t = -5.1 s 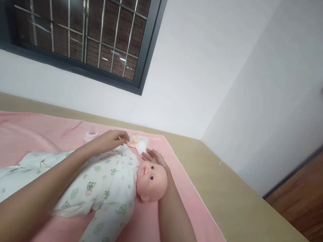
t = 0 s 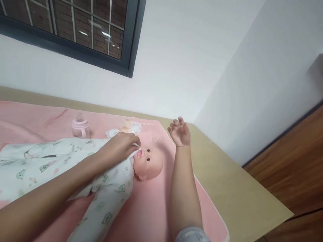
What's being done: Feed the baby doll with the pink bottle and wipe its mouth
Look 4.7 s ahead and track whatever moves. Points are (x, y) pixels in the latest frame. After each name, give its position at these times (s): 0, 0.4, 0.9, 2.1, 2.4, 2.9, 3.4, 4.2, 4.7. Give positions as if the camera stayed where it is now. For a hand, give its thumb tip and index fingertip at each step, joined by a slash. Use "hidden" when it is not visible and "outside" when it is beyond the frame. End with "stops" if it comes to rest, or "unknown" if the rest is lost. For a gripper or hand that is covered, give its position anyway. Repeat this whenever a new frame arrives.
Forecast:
folded white wipe: (134, 151) (135, 153) (136, 156) (130, 152) (131, 158) (130, 157) (131, 151) (135, 152) (137, 154)
right hand: (184, 124)/(180, 121) (167, 137)/(168, 137) (168, 139)/(169, 138) stops

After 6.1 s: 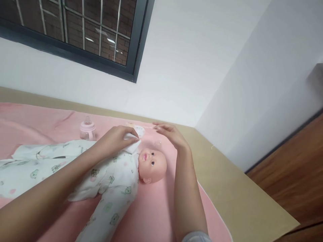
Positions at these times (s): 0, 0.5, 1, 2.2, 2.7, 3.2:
folded white wipe: (132, 143) (127, 133) (141, 129) (138, 134) stops
pink baby bottle: (88, 130) (88, 130) (88, 130) (87, 128) (87, 128) (102, 119)
left hand: (139, 139)/(139, 140) (133, 130)/(131, 131) (102, 110)/(99, 112) (87, 134)/(90, 122) (90, 130)/(89, 124) (106, 123)/(105, 107)
right hand: (157, 129)/(155, 129) (138, 134)/(133, 138) (146, 135)/(145, 133) (163, 137)/(163, 133) unknown

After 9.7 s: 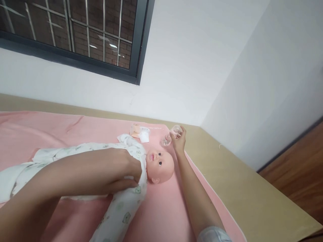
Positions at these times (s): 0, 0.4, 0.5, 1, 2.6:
pink baby bottle: (169, 138) (164, 128) (158, 128) (139, 132) (95, 132)
clear bottle cap: (176, 131) (175, 120) (169, 116) (150, 119) (167, 145)
right hand: (171, 133)/(180, 127) (167, 123)/(180, 114) (161, 123)/(173, 109) (141, 133)/(157, 109) (166, 143)/(171, 137)

